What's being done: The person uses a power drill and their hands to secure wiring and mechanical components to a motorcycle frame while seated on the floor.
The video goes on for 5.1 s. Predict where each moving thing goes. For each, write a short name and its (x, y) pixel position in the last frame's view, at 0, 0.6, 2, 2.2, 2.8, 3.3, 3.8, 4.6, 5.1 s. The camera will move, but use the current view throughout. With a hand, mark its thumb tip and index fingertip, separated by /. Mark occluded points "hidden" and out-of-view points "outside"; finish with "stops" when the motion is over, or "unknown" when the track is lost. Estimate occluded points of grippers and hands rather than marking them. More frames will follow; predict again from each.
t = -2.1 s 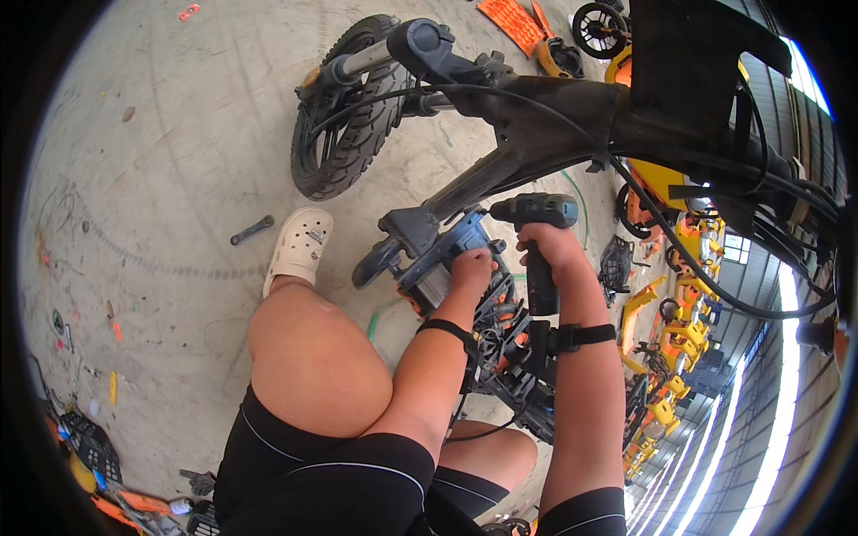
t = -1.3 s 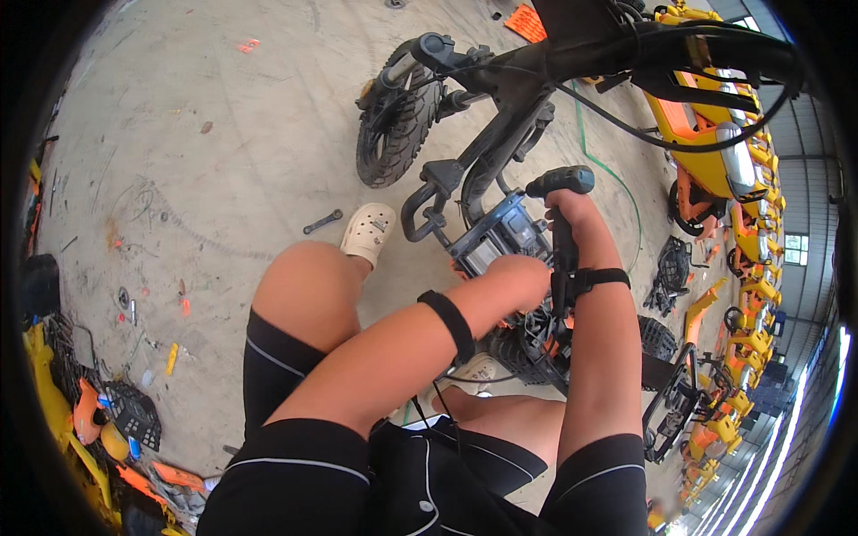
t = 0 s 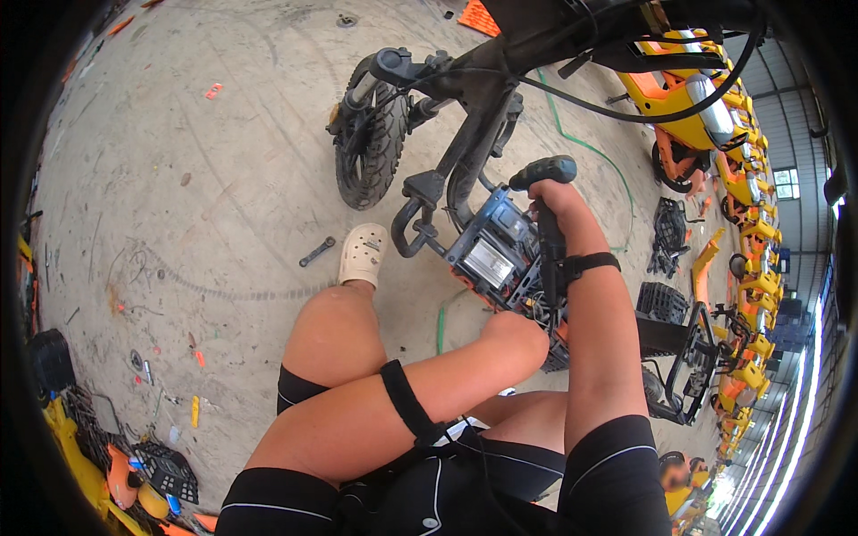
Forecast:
blue and black cordless drill: (546, 176) (540, 174) (539, 174) (518, 173) (604, 234) (627, 329) (624, 317) (627, 379) (626, 382)
left hand: (517, 357)/(516, 357) (515, 358)/(514, 357) (515, 359)/(513, 359) (513, 356)/(512, 355) (530, 340)/(521, 335) (543, 284)/(545, 286) (572, 258)/(560, 268) (588, 283)/(586, 295) (588, 284)/(590, 299)
right hand: (530, 193)/(531, 195) (525, 193)/(527, 197) (524, 192)/(525, 196) (520, 196)/(530, 197) (590, 243)/(584, 238) (611, 330)/(612, 320) (610, 322)/(608, 307) (614, 393)/(616, 365) (610, 398)/(613, 367)

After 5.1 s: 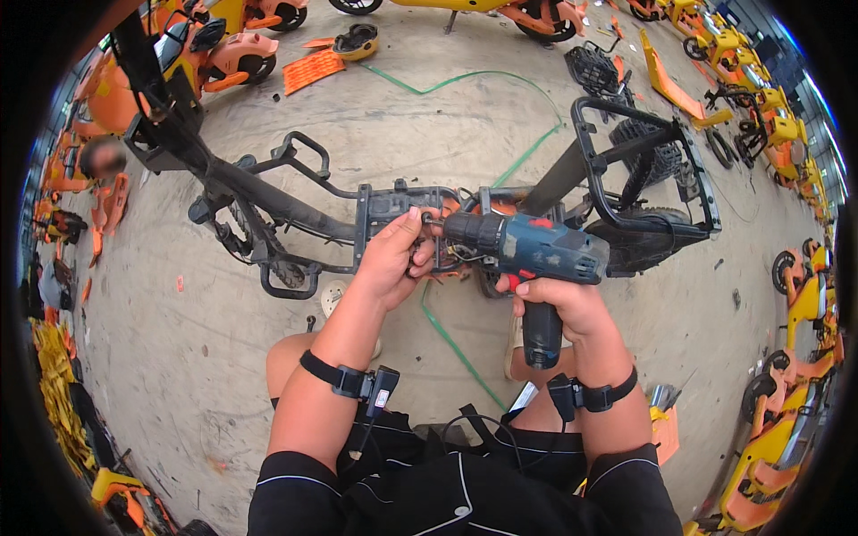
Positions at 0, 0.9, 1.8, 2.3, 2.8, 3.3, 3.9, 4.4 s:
blue and black cordless drill: (539, 256) (550, 248) (557, 251) (543, 264) (535, 260) stops
small black bolt: (428, 217) (441, 212) (458, 227) hidden hidden hidden hidden hidden
left hand: (412, 208)/(436, 214) (428, 203)/(450, 207) (448, 218)/(463, 227) (484, 259)/(498, 271) (494, 265)/(503, 270) (492, 261)/(506, 269) (475, 249)/(485, 264) (427, 247)/(422, 247)
right hand: (525, 288)/(511, 254) (532, 277)/(522, 250) (542, 275)/(530, 255) (528, 289)/(527, 277) (520, 284)/(522, 272) (519, 279)/(520, 268) stops

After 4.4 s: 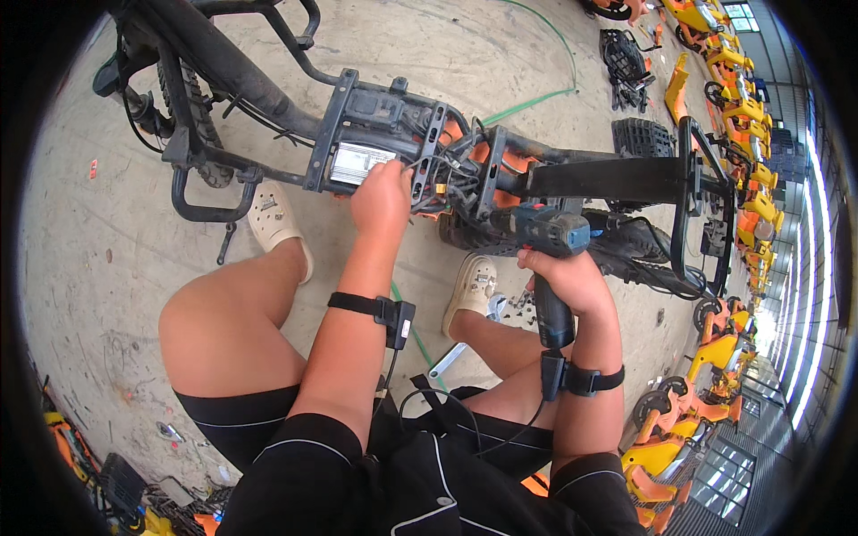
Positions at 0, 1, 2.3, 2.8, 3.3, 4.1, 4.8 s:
blue and black cordless drill: (547, 239) (541, 210) (533, 215) (537, 214) (539, 217) stops
left hand: (409, 173)/(399, 170) (441, 275)/(442, 269) (439, 267)/(437, 264) stops
right hand: (523, 258)/(524, 247) (522, 241)/(521, 231) stops

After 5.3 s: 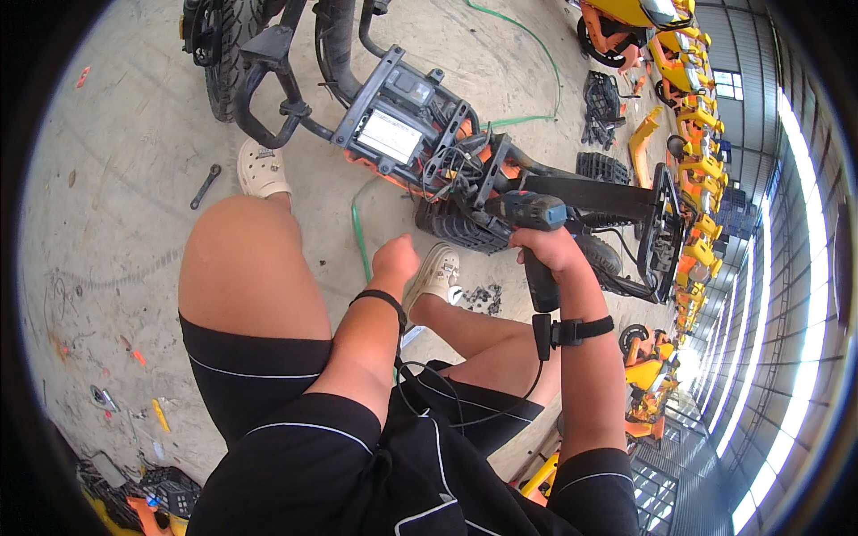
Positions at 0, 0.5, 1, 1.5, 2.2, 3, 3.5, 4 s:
blue and black cordless drill: (531, 216) (534, 217) (536, 216) (533, 217) (528, 223) (569, 215) (581, 223) (586, 235)
left hand: (410, 250)/(407, 248) (409, 249)/(406, 248) (410, 250)/(406, 248) (410, 251)/(406, 249) (410, 251)/(407, 249) (508, 182)/(506, 182) (553, 139)/(540, 160) (527, 97)/(523, 128)
right hand: (515, 239)/(514, 227) (514, 237)/(515, 225) (514, 235)/(513, 229) (513, 238)/(513, 226) (511, 240)/(508, 229) (551, 222)/(556, 203) (559, 235)/(564, 217) (565, 254)/(569, 217)

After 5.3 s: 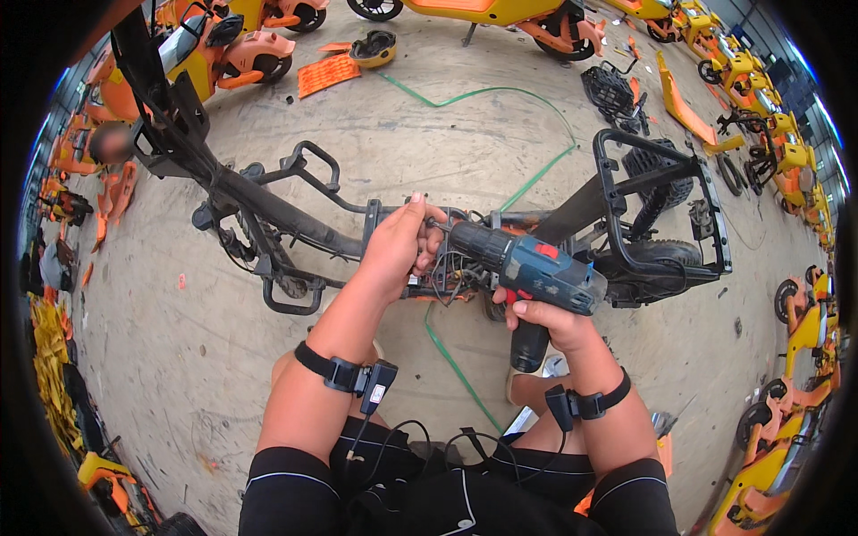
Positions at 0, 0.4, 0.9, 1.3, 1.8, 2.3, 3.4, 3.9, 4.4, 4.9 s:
blue and black cordless drill: (538, 275) (543, 268) (554, 271) (558, 293) (552, 298) (551, 295) (530, 267) (512, 242) (523, 243) (524, 243)
left hand: (417, 195)/(442, 219) (414, 197)/(438, 216) (411, 199)/(429, 214) (408, 201)/(425, 216) (416, 205)/(432, 218) (418, 208)/(432, 216) (486, 267)/(486, 264) (496, 284)/(495, 267) (492, 288)/(491, 267) (491, 288)/(491, 267)
right hand: (519, 306)/(509, 271) (524, 298)/(514, 264) (541, 293)/(536, 270) (547, 316)/(543, 294) (543, 316)/(538, 309) (538, 313)/(536, 302) (520, 290)/(514, 277) (506, 268)/(505, 267) (517, 270)/(519, 268) (519, 269)/(520, 268)

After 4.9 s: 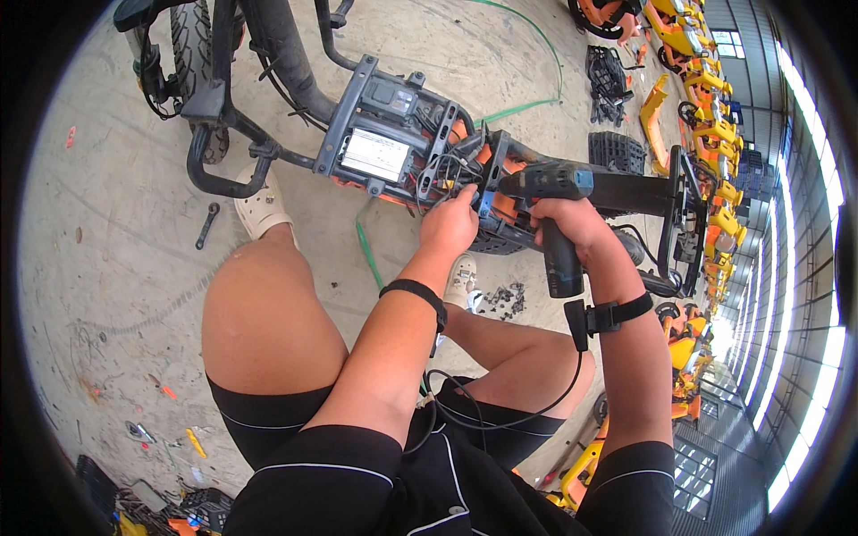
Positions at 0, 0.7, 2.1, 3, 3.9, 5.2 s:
blue and black cordless drill: (552, 189) (550, 186) (547, 181) (548, 205) (567, 146) (567, 128)
left hand: (468, 211)/(472, 186) (468, 213)/(472, 186) (471, 211)/(471, 186) (486, 202)/(487, 185) (498, 143)/(499, 138) (480, 131)/(480, 128)
right hand: (537, 213)/(535, 211) (533, 212)/(532, 210) (533, 209)/(532, 210) (528, 214)/(522, 211) (551, 147)/(541, 157) (549, 144)/(547, 147)

